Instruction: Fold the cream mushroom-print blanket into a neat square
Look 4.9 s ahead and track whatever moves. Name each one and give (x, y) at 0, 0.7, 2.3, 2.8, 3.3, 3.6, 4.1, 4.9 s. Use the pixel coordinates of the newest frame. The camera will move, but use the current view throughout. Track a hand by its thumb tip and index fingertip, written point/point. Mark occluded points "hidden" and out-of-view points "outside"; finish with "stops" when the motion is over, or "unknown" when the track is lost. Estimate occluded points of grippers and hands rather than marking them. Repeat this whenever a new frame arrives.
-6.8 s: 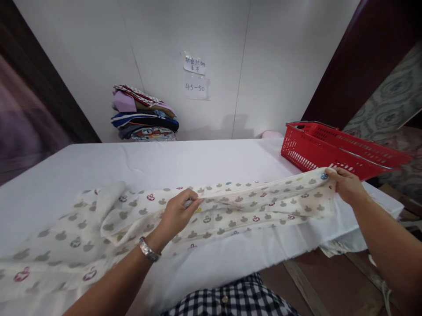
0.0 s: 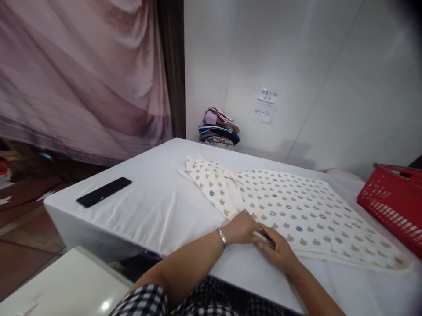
cream mushroom-print blanket: (280, 209) (274, 209) (260, 201) (249, 201) (241, 196) (232, 192) (226, 189) (235, 191)
left hand: (261, 245)/(255, 236) (209, 200)/(209, 198) (193, 176)/(190, 178) (153, 189)/(151, 191) (168, 192)/(165, 193) (172, 194)/(171, 195) (170, 191)/(166, 191) (172, 194)/(168, 192)
right hand: (260, 242)/(257, 223) (259, 243)/(255, 243) (261, 248)/(259, 243) unknown

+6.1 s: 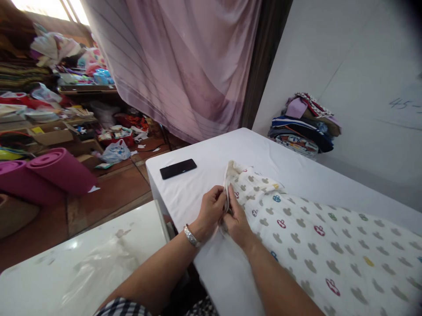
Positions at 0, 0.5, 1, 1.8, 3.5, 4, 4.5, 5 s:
cream mushroom-print blanket: (333, 246) (328, 243) (298, 252) (300, 243) (290, 227) (307, 241) (308, 239) (286, 210)
left hand: (227, 193)/(228, 195) (216, 186)/(216, 188) (207, 182)/(209, 185) (207, 182)/(209, 185) (209, 188)/(211, 187) (212, 190)/(213, 187) (205, 186)/(205, 183) (191, 173)/(190, 172)
right hand: (224, 214)/(229, 186) (236, 203)/(232, 189) (254, 175)/(248, 172) (264, 184)/(258, 186) unknown

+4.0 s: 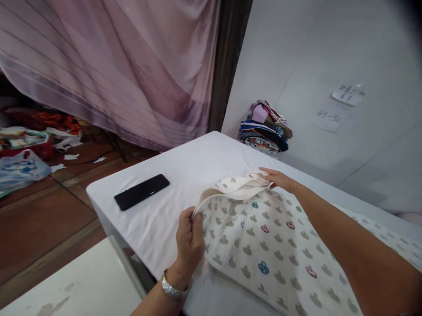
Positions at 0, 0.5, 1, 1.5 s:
cream mushroom-print blanket: (293, 244) (294, 241) (272, 218) (253, 220)
left hand: (198, 216)/(199, 211) (189, 213)/(188, 207) (167, 199)/(165, 195) (169, 205)/(171, 202)
right hand: (264, 178)/(259, 168) (269, 179)/(263, 173) (256, 133)/(253, 132) (221, 152)/(226, 144)

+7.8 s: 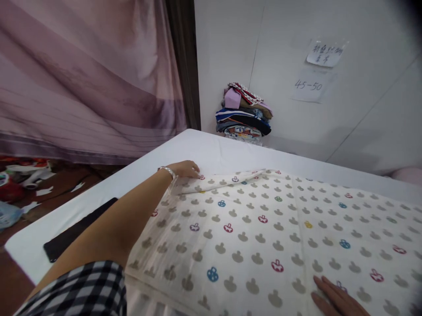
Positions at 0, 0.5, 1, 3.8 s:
cream mushroom-print blanket: (287, 237) (285, 221) (285, 236) (333, 146)
left hand: (199, 176)/(198, 171) (189, 139)/(187, 139) (190, 188)/(191, 179) (211, 42)/(205, 39)

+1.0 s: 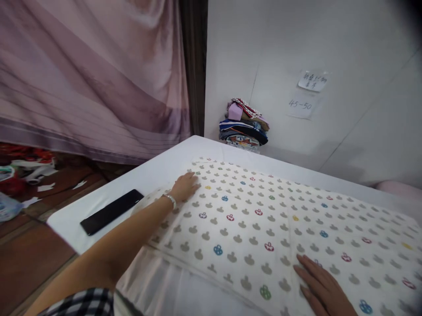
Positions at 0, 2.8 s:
cream mushroom-print blanket: (277, 228) (313, 154)
left hand: (198, 186)/(198, 179) (225, 79)/(220, 75)

